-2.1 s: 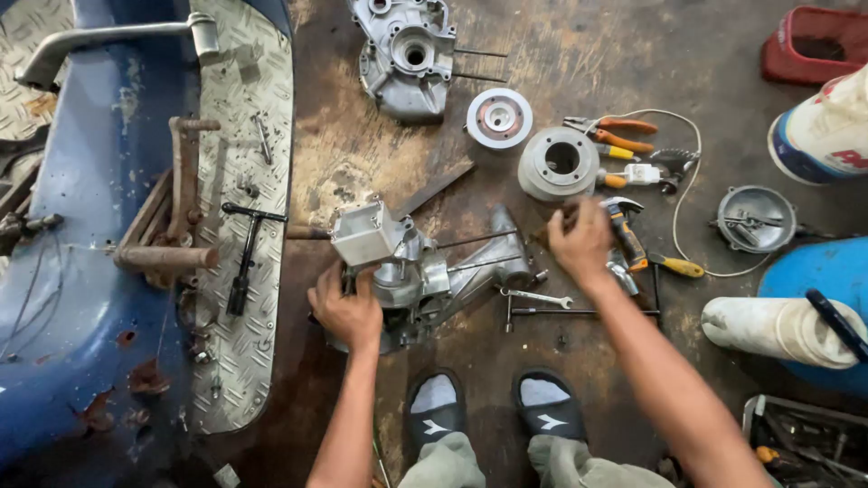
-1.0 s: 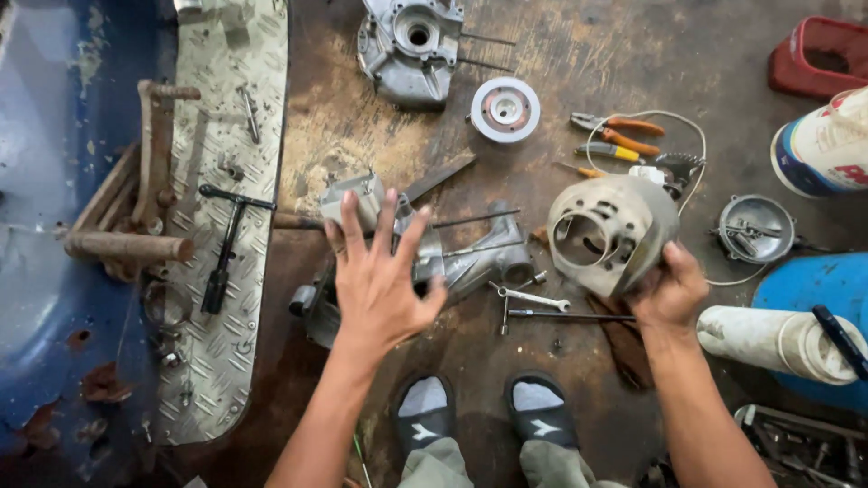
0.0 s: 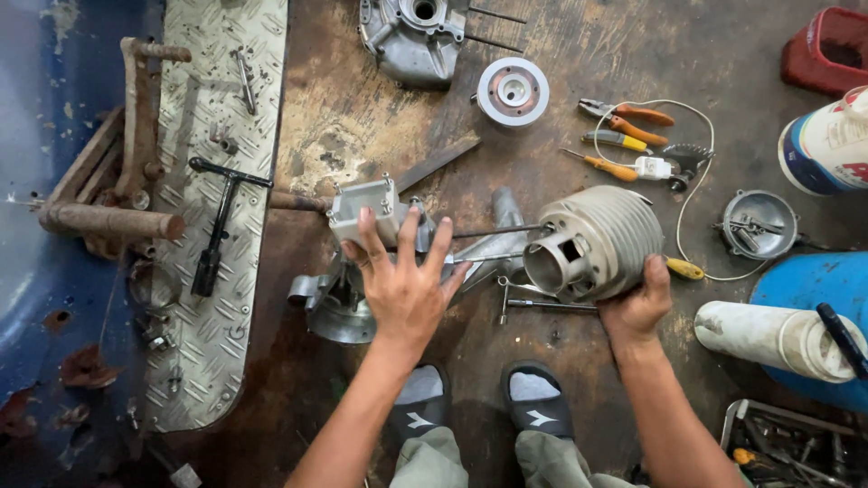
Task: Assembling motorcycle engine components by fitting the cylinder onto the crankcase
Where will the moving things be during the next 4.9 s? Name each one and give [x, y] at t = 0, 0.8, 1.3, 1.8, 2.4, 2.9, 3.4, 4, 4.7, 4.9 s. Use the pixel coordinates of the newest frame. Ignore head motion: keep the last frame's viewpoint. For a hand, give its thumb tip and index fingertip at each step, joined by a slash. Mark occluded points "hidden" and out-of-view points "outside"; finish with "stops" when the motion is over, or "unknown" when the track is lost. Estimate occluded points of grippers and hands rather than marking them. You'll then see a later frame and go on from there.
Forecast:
finned aluminium engine cylinder: [597, 245] [605, 302] [610, 325] [614, 333] [597, 309] [589, 303] [588, 303] [582, 302] [579, 304] [575, 302]
crankcase half with square intake and long arm: [400, 271] [417, 279] [435, 290] [428, 290] [431, 290] [434, 290] [429, 291] stops
left hand: [465, 264]/[449, 221] [447, 304]/[470, 272] [467, 290]/[479, 269] [511, 301]/[517, 277] [510, 289]/[510, 285] stops
right hand: [651, 261]/[638, 232] [657, 339]/[645, 307] [637, 344]/[630, 323] [656, 352]/[644, 310] [647, 327]/[626, 303] [630, 320]/[616, 298] [629, 312]/[614, 299] [627, 310]/[610, 298] [619, 308]/[608, 305] [609, 306]/[597, 307]

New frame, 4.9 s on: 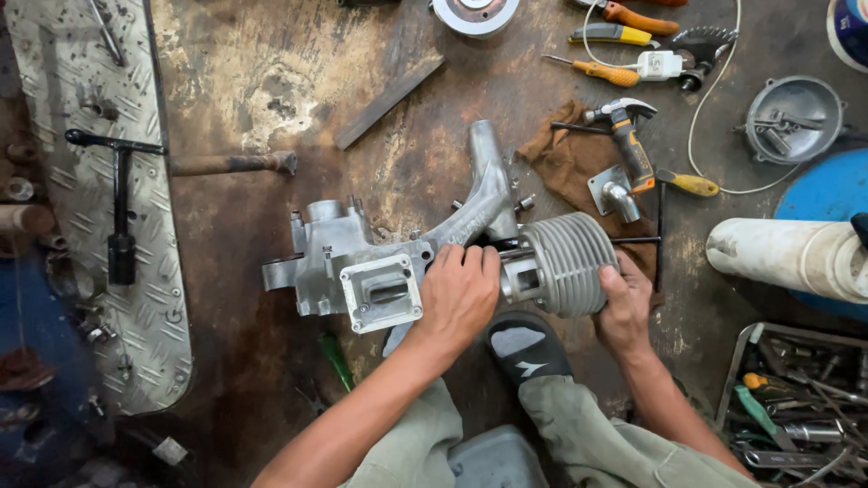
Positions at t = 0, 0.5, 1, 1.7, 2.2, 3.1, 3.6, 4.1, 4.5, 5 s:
finned aluminium engine cylinder: [564, 264] [565, 265] [564, 261] [568, 270] [543, 274] [521, 284] [525, 271] [520, 264] [511, 261] [507, 263]
crankcase half with square intake and long arm: [389, 264] [394, 264] [394, 263] [401, 276] [398, 275] [396, 284] [406, 270] [402, 259] [395, 257] [380, 266]
left hand: [484, 255]/[488, 249] [490, 257]/[499, 221] [487, 264]/[502, 215] [348, 343]/[372, 235] [345, 338]/[379, 239] [336, 336]/[375, 240] [347, 328]/[382, 236] [416, 343]/[365, 224] [404, 315]/[361, 221] [378, 291]/[342, 228]
right hand: [605, 265]/[593, 265] [606, 262]/[587, 263] [596, 259]/[582, 257] [609, 284]/[586, 203] [576, 296]/[565, 210] [549, 301]/[533, 213] [547, 297]/[537, 214] [539, 300]/[532, 209] [533, 283]/[526, 201] [522, 321]/[527, 199]

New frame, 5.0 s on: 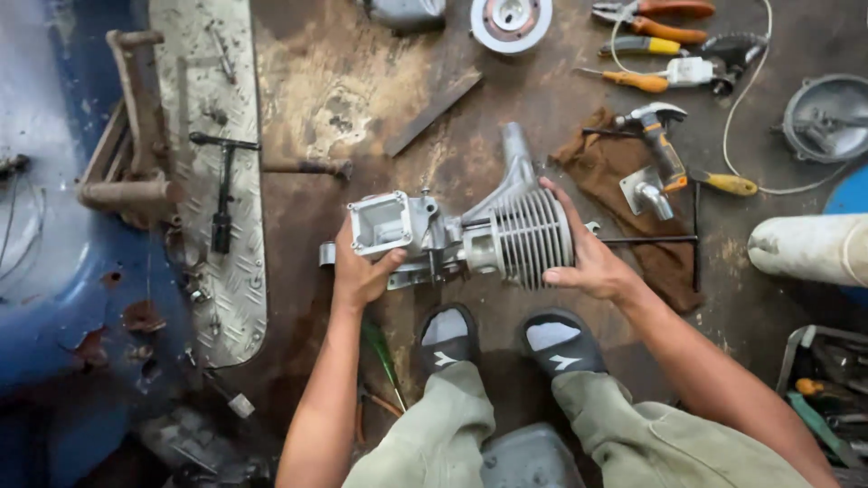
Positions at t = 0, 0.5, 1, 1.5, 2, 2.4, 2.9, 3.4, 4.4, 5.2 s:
finned aluminium engine cylinder: [526, 239] [525, 232] [523, 227] [527, 198] [513, 178] [508, 173] [535, 159] [525, 169] [511, 174] [498, 193]
crankcase half with square intake and long arm: [418, 241] [417, 236] [415, 229] [412, 253] [399, 249] [408, 238] stops
left hand: [416, 258]/[388, 211] [406, 248]/[385, 205] [400, 237]/[380, 207] [378, 165]/[382, 185] [330, 156]/[361, 157] [377, 186]/[358, 168] [371, 181]/[368, 192] [369, 171]/[370, 180] [367, 173]/[369, 182] [380, 194]/[365, 190]
right hand: [539, 287]/[544, 186] [545, 297]/[568, 191] [536, 276]/[554, 182] [535, 180]/[548, 127] [529, 158]/[540, 110] [528, 159]/[527, 111] [569, 148]/[555, 131] [540, 167]/[537, 142] [525, 179]/[520, 145] [515, 180]/[534, 116]

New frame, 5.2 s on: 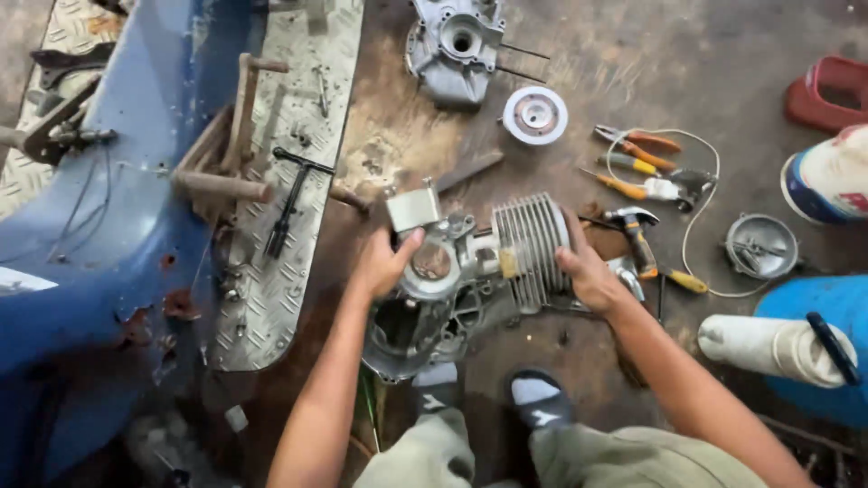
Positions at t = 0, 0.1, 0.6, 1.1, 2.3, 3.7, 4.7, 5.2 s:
finned aluminium engine cylinder: [526, 252] [530, 273] [540, 278] [534, 275] [539, 270] [527, 280] [540, 284] [540, 286]
crankcase half with square intake and long arm: [429, 287] [431, 307] [440, 306] stops
left hand: [418, 240]/[395, 237] [417, 261]/[395, 256] [426, 261]/[407, 258] [431, 257]/[405, 251] [431, 255]/[406, 265] [424, 262]/[405, 258] [442, 272]/[413, 251] [441, 273]/[414, 252]
right hand: [548, 241]/[558, 198] [591, 247]/[548, 221] [551, 257]/[546, 213] [546, 255]/[540, 210] [561, 254]/[558, 225] [547, 279]/[546, 217] [560, 299]/[550, 222] [564, 301]/[551, 224]

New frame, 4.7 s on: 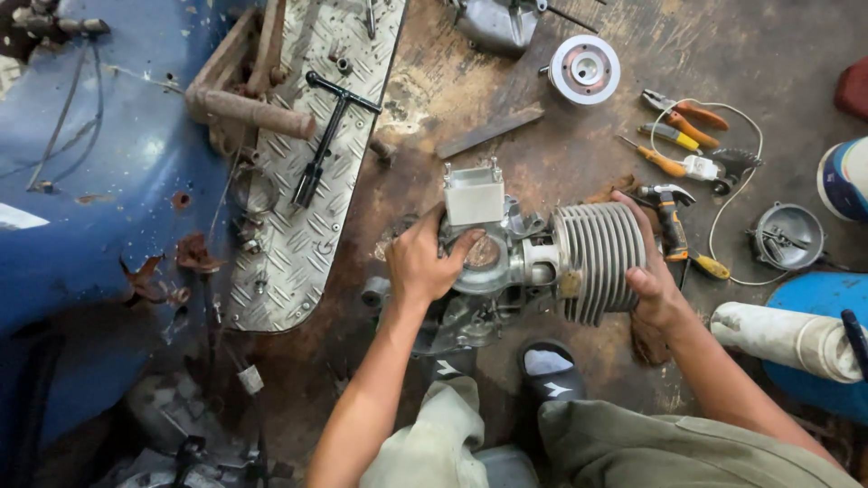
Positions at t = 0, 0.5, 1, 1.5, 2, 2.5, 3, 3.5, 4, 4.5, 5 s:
finned aluminium engine cylinder: [594, 260] [592, 262] [592, 260] [593, 271] [588, 269] [582, 251] [582, 251] [583, 241] [577, 245] [560, 252] [590, 260]
left hand: [483, 235]/[446, 206] [481, 235]/[447, 207] [480, 234]/[446, 210] [482, 246]/[450, 211] [476, 244]/[444, 218] [469, 227]/[438, 218] [461, 214]/[431, 211] [464, 211]/[437, 206] [460, 212]/[433, 206] [455, 223]/[421, 217] [456, 219]/[437, 218]
right hand: [629, 283]/[616, 192] [631, 286]/[616, 193] [635, 281]/[620, 191] [613, 318]/[609, 206] [609, 308]/[608, 203] [756, 218]/[715, 160] [671, 225]/[649, 208] [618, 249]/[612, 239] [639, 204]/[584, 208] [605, 202]/[565, 213] [638, 206]/[586, 221]

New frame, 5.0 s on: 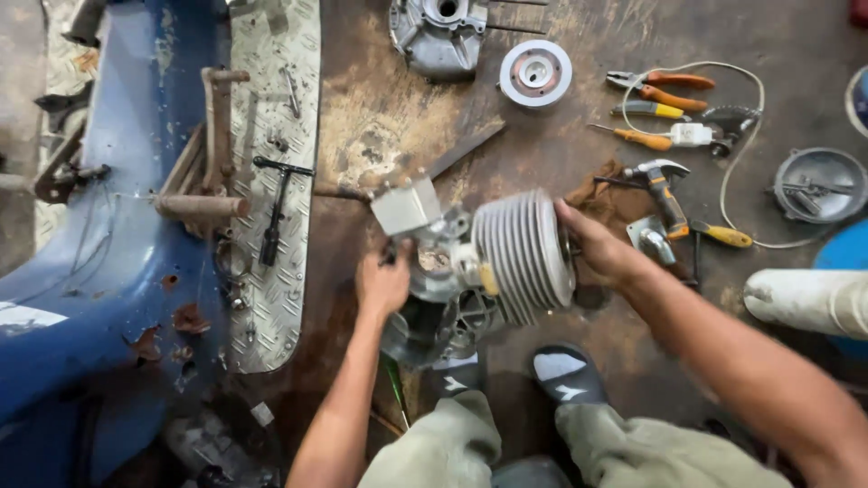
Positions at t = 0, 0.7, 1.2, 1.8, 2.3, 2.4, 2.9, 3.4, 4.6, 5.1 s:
finned aluminium engine cylinder: [522, 258] [474, 232] [464, 219] [460, 233] [482, 241] [477, 246] [489, 247] [473, 261] [489, 289] [480, 304]
crankcase half with square intake and long arm: [434, 285] [528, 284] [520, 281] [497, 280] [525, 301] [523, 306] [542, 300] [535, 309] [557, 331] [554, 328]
left hand: [411, 244]/[404, 245] [453, 196]/[463, 210] [442, 191]/[451, 213] [373, 189]/[426, 211] [431, 223]/[419, 204] [420, 219]/[430, 198] [441, 249]/[443, 209] [428, 264]/[435, 209] [427, 273]/[434, 263] [431, 289]/[432, 283]
right hand: [563, 198]/[532, 220] [475, 188]/[484, 201] [470, 176]/[484, 187] [463, 200]/[499, 192] [534, 167]/[498, 179] [518, 171]/[483, 193] [517, 168]/[493, 198] [503, 180]/[492, 220] [505, 230]/[497, 217] [511, 246]/[488, 230]

